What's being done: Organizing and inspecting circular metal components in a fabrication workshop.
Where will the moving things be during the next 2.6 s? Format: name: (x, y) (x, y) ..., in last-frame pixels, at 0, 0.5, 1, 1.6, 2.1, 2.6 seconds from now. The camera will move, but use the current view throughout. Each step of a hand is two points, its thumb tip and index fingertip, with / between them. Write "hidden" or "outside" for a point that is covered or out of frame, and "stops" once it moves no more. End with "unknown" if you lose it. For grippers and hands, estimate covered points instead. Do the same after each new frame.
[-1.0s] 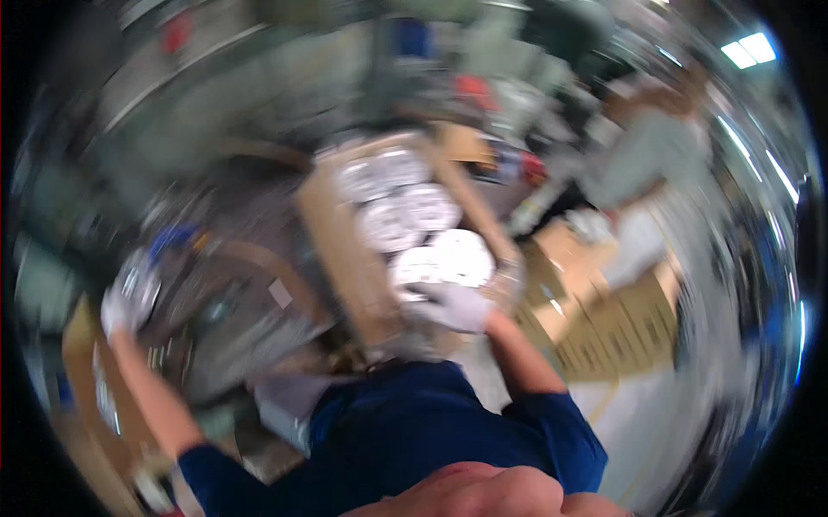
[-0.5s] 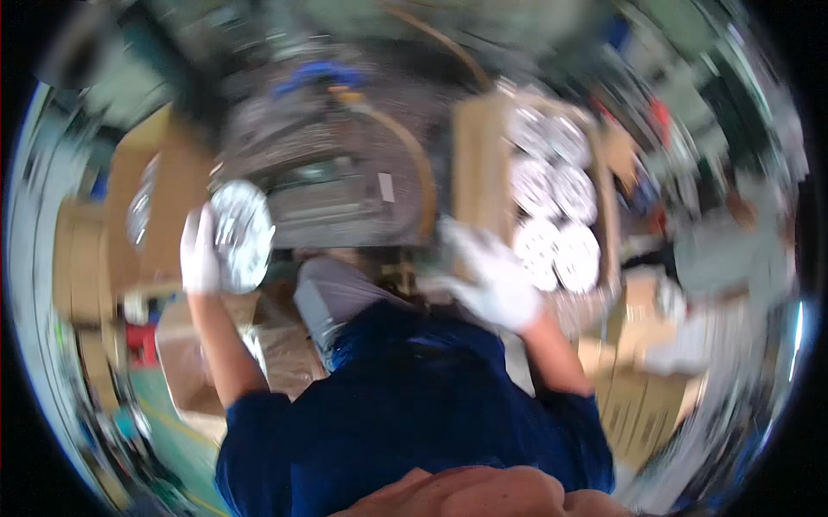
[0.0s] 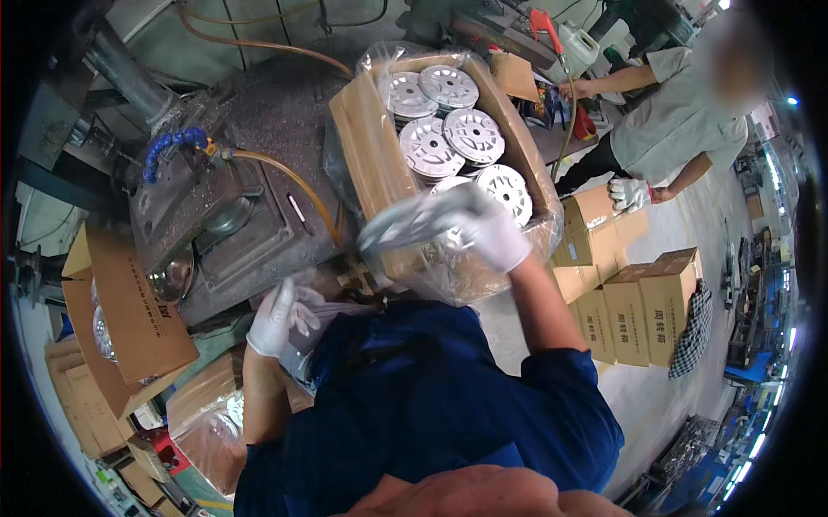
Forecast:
round silver metal disc: (417, 220) (441, 87) (410, 88) (397, 93) stops
left hand: (283, 279)/(308, 277) (314, 284)/(328, 287) (302, 296)/(310, 299) (300, 314)/(303, 313) (190, 420)/(195, 407) (241, 427)/(251, 431)
right hand: (441, 216)/(443, 207) (454, 83)/(461, 86) (419, 79)/(431, 81) (397, 120)/(405, 98) (437, 149)/(438, 124) (370, 235)/(368, 201)

